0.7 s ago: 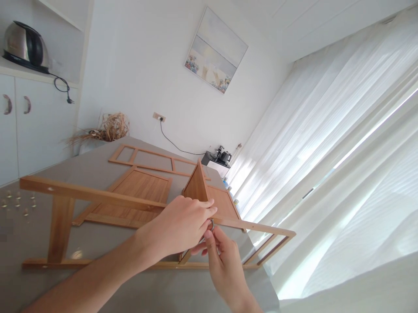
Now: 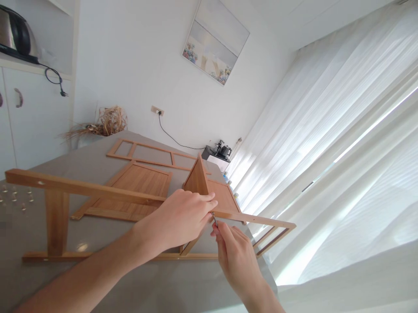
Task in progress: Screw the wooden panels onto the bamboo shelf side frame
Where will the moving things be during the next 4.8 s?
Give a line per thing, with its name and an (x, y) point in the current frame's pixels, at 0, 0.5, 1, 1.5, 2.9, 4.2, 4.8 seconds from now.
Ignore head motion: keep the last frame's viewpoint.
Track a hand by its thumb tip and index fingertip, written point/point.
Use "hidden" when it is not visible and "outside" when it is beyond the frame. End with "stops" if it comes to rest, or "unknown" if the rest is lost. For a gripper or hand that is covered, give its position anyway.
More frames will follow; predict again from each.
small metal hex key: (216, 222) (215, 217) (215, 218) (214, 220) (214, 218) (205, 229) (216, 219)
left hand: (209, 208)/(212, 212) (207, 208)/(212, 213) (210, 210)/(216, 208) (209, 212)/(208, 220) (207, 209)/(210, 214) (209, 209)/(215, 211) (211, 211)/(219, 209)
right hand: (221, 230)/(215, 239) (225, 227)/(223, 239) (238, 228)/(225, 231) (211, 229)/(205, 240) (220, 229)/(219, 241) (205, 238)/(200, 250) (220, 228)/(220, 242)

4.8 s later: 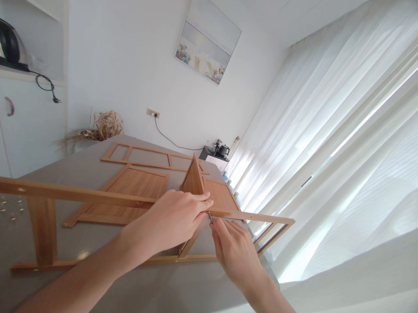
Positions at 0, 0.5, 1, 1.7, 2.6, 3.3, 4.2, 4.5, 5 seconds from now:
left hand: (204, 210)/(213, 207) (202, 209)/(212, 208) (204, 208)/(209, 210) (202, 208)/(209, 211) (201, 208)/(211, 209) (201, 212)/(201, 220) (202, 208)/(209, 210) stops
right hand: (215, 227)/(215, 241) (216, 227)/(216, 240) (232, 229)/(221, 236) (234, 225)/(224, 234) (219, 225)/(219, 238) (205, 226)/(197, 238) (221, 228)/(211, 219) (223, 227)/(212, 219) (228, 221)/(215, 216)

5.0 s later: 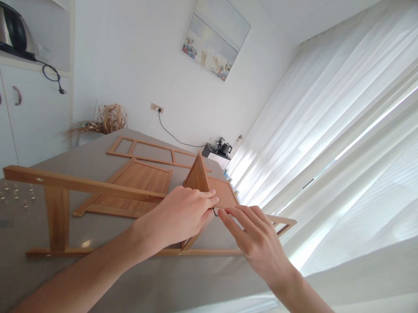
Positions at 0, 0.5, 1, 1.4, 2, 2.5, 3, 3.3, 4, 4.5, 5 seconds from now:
right hand: (235, 219)/(222, 213) (230, 217)/(221, 212) (233, 218)/(223, 215) (224, 224)/(217, 222) (209, 221)/(203, 226) (211, 230)/(206, 230) (220, 225)/(216, 229) (222, 224)/(220, 231) (239, 219)/(228, 222) (235, 219)/(230, 227) (235, 221)/(225, 219)

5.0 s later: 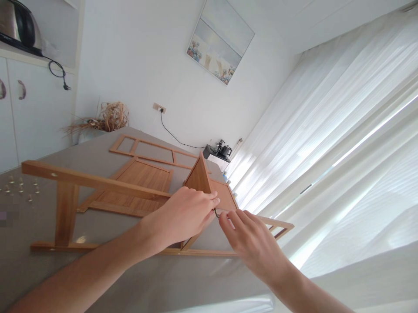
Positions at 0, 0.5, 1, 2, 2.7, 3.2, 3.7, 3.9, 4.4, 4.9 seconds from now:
small metal hex key: (216, 213) (218, 213) (217, 214) (218, 215) (218, 214) (208, 226) (218, 216) stops
left hand: (211, 206)/(213, 210) (212, 206)/(212, 211) (213, 206)/(213, 210) (214, 209)/(223, 201) stops
right hand: (237, 222)/(227, 220) (239, 223)/(227, 220) (234, 224)/(225, 230) (224, 224)/(224, 238) (220, 222)/(222, 237) (207, 235)/(207, 246) (220, 223)/(224, 238) (222, 223)/(226, 237) (227, 225)/(225, 237) (216, 222)/(214, 237)

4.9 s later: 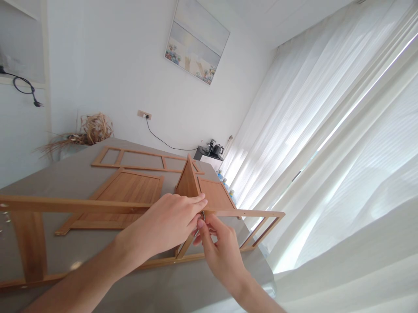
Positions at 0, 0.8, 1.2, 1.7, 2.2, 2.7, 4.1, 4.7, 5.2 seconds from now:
left hand: (198, 213)/(209, 200) (196, 213)/(205, 203) (197, 212)/(205, 201) (191, 211)/(201, 206) (199, 212)/(203, 204) (196, 211)/(203, 203) (192, 212)/(197, 210) (193, 212)/(202, 203) (194, 211)/(200, 206)
right hand: (202, 222)/(201, 237) (206, 223)/(210, 237) (210, 222)/(211, 233) (197, 222)/(194, 232) (206, 229)/(206, 240) (206, 225)/(210, 239) (197, 225)/(195, 237) (204, 224)/(205, 237) (208, 224)/(211, 239)

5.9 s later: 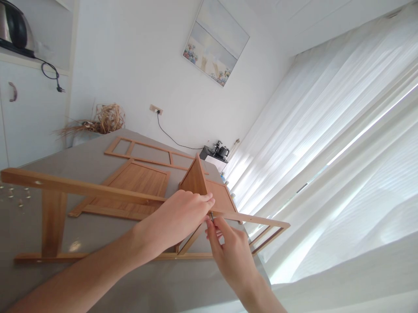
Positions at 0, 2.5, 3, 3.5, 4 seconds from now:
small metal hex key: (212, 217) hidden hidden hidden (205, 301)
long bamboo side frame: (217, 214) (203, 209) stops
wooden shelf panel: (195, 179) hidden (194, 202) (198, 206) (198, 206)
left hand: (203, 210)/(211, 204) (51, 172)/(54, 165) unknown

